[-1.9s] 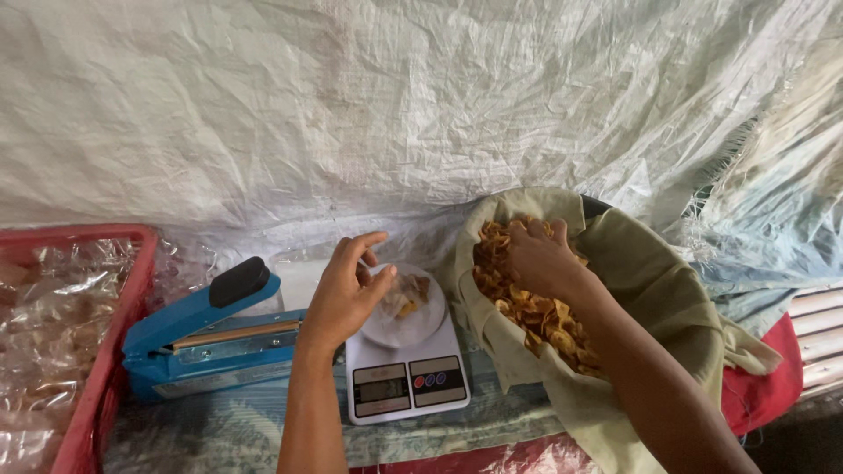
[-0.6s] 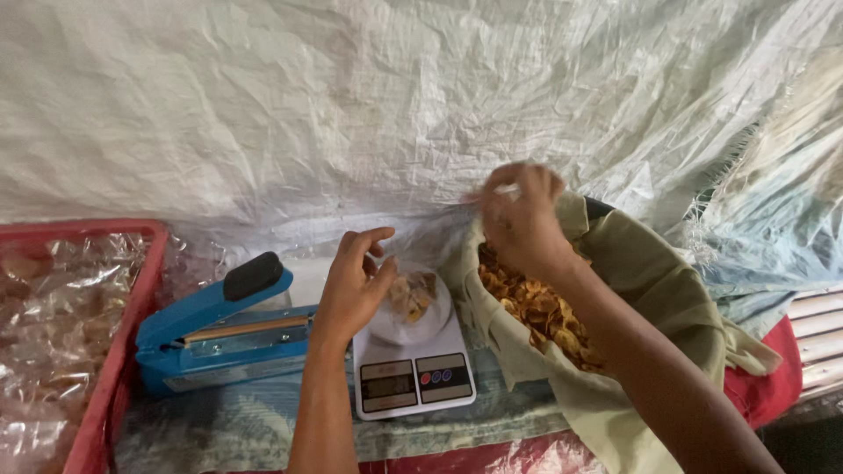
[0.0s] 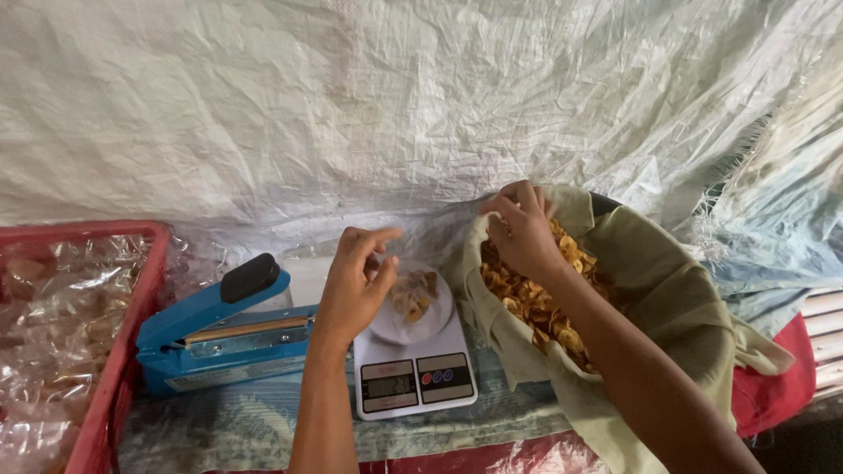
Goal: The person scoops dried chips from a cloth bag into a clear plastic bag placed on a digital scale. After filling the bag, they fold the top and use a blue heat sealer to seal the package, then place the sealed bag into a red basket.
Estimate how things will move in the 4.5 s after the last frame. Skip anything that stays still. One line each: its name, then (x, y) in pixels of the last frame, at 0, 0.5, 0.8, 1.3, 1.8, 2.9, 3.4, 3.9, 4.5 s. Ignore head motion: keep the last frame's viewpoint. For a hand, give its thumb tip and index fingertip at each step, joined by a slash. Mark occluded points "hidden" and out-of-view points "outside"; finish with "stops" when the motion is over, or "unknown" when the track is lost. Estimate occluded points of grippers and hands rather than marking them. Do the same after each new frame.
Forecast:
left hand: (396, 262)/(402, 236) (387, 266)/(412, 259) (403, 285)/(424, 275) (381, 259)/(397, 240) (380, 266)/(394, 243) (374, 263)/(389, 241) (375, 262)/(390, 243) stops
right hand: (491, 219)/(481, 212) (465, 265)/(456, 265) (468, 275)/(456, 271) (544, 280)/(536, 271) (459, 330)/(472, 324) (516, 202)/(523, 180) (508, 213)/(512, 205) (435, 335)/(420, 324) (409, 333)/(415, 330)

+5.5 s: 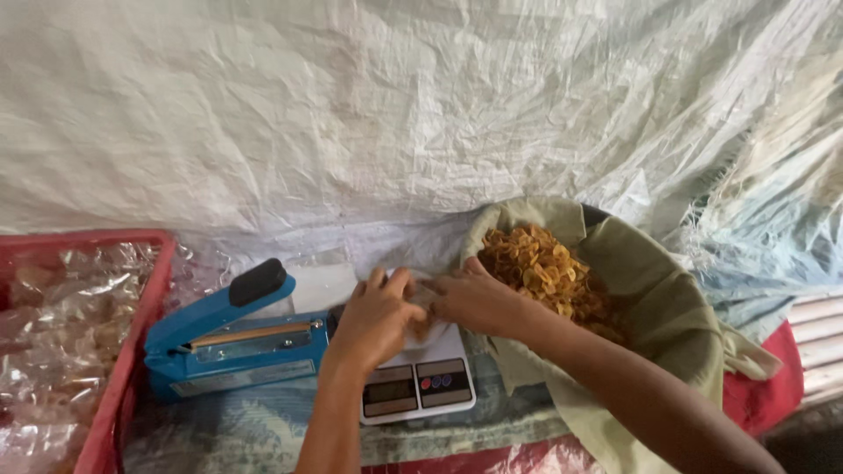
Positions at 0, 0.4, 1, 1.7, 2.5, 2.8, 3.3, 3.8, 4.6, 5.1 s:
small clear plastic bag of chips: (423, 309) (441, 264) (436, 273) (438, 271) (428, 260) (421, 270) (430, 265) (435, 275) stops
left hand: (393, 325)/(424, 327) (400, 284)/(404, 267) (406, 275)/(386, 276) (421, 288)/(389, 227) (394, 242)/(399, 240) (390, 240)/(387, 244) (399, 245)/(408, 242) (409, 244)/(416, 244) (438, 265)/(421, 240) (442, 270)/(423, 250)
right hand: (443, 317)/(433, 320) (471, 240)/(466, 239) (462, 247)/(458, 247) (447, 223)/(441, 219) (448, 219)/(437, 227) (452, 222)/(442, 200) (436, 228)/(434, 223) (432, 230)/(434, 230) (452, 206)/(444, 207) (452, 206)/(448, 214)

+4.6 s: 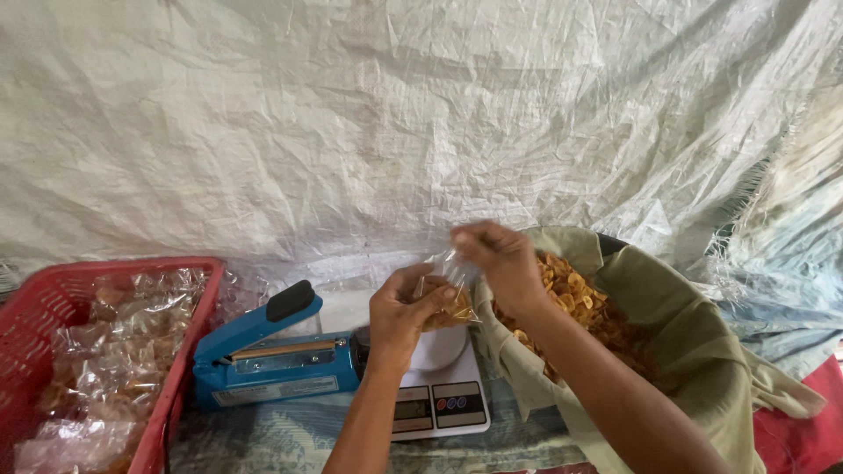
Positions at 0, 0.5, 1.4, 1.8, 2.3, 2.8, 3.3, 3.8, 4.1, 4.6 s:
small clear plastic bag of chips: (449, 294) (446, 296) (443, 303) (435, 289) (433, 298) (429, 296) (438, 306) (432, 296) (438, 295) (448, 309)
left hand: (448, 291)/(434, 268) (452, 296)/(437, 277) (437, 289)/(432, 283) (402, 271)/(408, 267) (399, 271)/(404, 274) (394, 271)/(396, 276) (408, 276)/(407, 277) (403, 273)/(401, 278) (419, 278)/(421, 279) (428, 283)/(426, 281)
right hand: (461, 237)/(454, 238) (462, 238)/(460, 244) (460, 268)/(456, 269) (462, 260)/(457, 266) (472, 244)/(462, 251) (447, 273)/(448, 276) (467, 259)/(458, 258) (444, 274)/(433, 275) (452, 268)/(443, 278) (462, 258)/(456, 262)

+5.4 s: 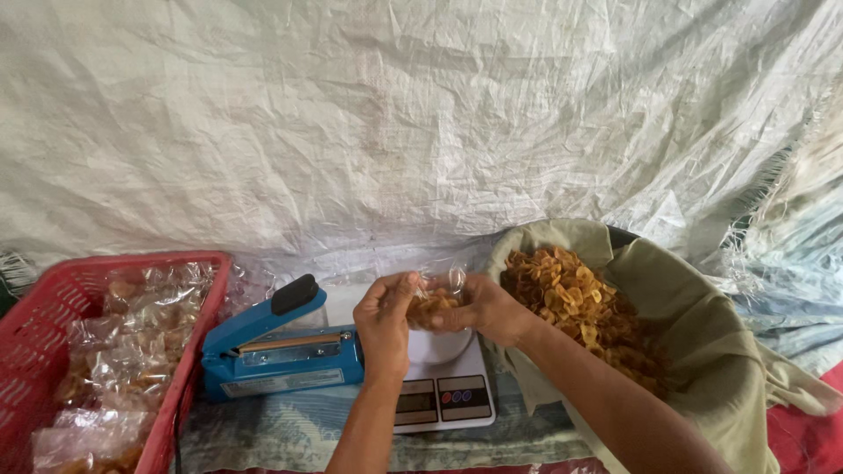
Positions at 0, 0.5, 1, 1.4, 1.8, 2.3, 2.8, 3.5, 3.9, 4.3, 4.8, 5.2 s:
small clear plastic bag of chips: (433, 302) (450, 308) (459, 280) (452, 282) (422, 290) (421, 291) (423, 283) (416, 291) (414, 295) (384, 291) (287, 334) (277, 347)
left hand: (411, 279)/(414, 277) (428, 269)/(432, 266) (392, 241)/(368, 226) (442, 290)/(438, 265) (391, 295)/(390, 273) (395, 289)/(362, 259) (400, 281)/(363, 256) (391, 282)/(378, 249) (383, 293)/(380, 273) (361, 318)/(341, 301) (293, 348)/(237, 347) (277, 357)/(221, 356)
right hand: (437, 320)/(427, 291) (476, 257)/(416, 307) (480, 254)/(449, 258) (468, 255)/(458, 258) (427, 262)/(423, 265) (425, 265)/(420, 266) (430, 259)/(430, 257) (426, 263)/(417, 274) (420, 265)/(417, 272) (377, 281)/(381, 261) (287, 305)/(272, 297) (280, 331)/(269, 311)

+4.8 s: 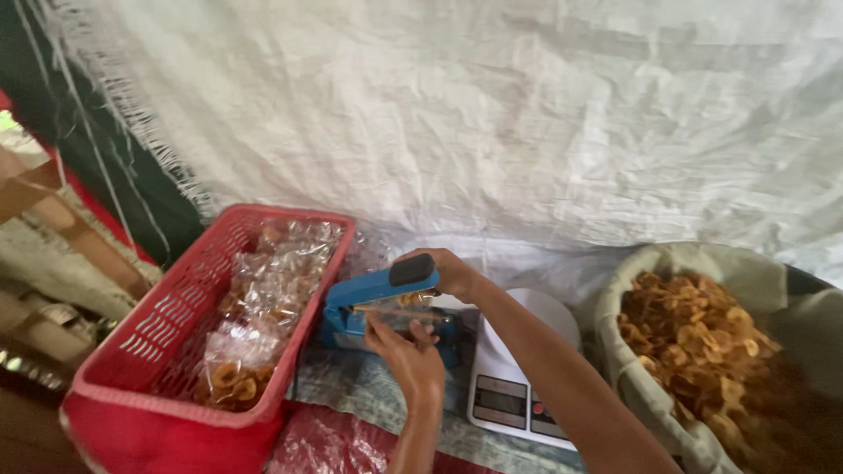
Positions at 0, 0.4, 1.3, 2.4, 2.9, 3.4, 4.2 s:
small clear plastic bag of chips: (408, 305) (397, 315) (397, 304) (384, 321) stops
left hand: (414, 321)/(366, 308) (398, 326)/(353, 313) (400, 328)/(353, 315) (399, 330)/(351, 316) (401, 330)/(352, 315) (403, 330)/(350, 321) (403, 328)/(372, 315)
right hand: (411, 279)/(399, 269) (401, 301)/(393, 280) (403, 215)/(396, 202) (389, 308)/(367, 296) stops

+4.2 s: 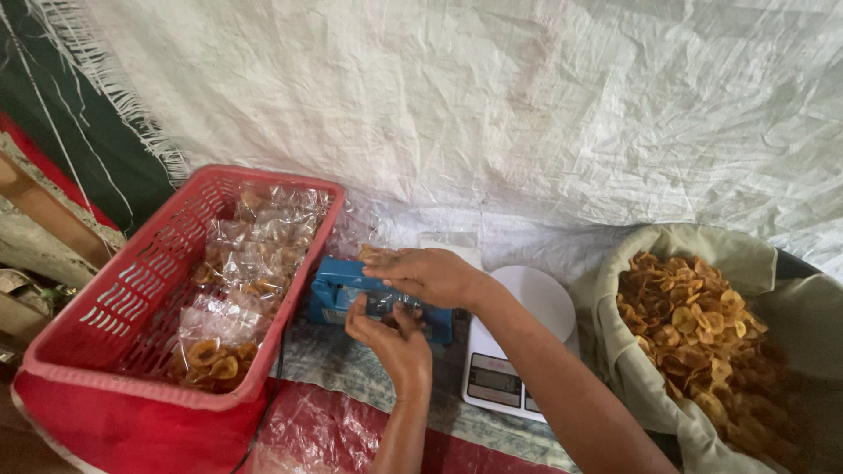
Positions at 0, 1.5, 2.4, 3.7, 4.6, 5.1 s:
small clear plastic bag of chips: (385, 300) (384, 298) (383, 300) (399, 280) stops
right hand: (387, 284)/(364, 273) (386, 284)/(364, 272) (386, 284)/(363, 273) (410, 248)/(398, 244) (418, 261)/(404, 253) (362, 265)/(337, 248)

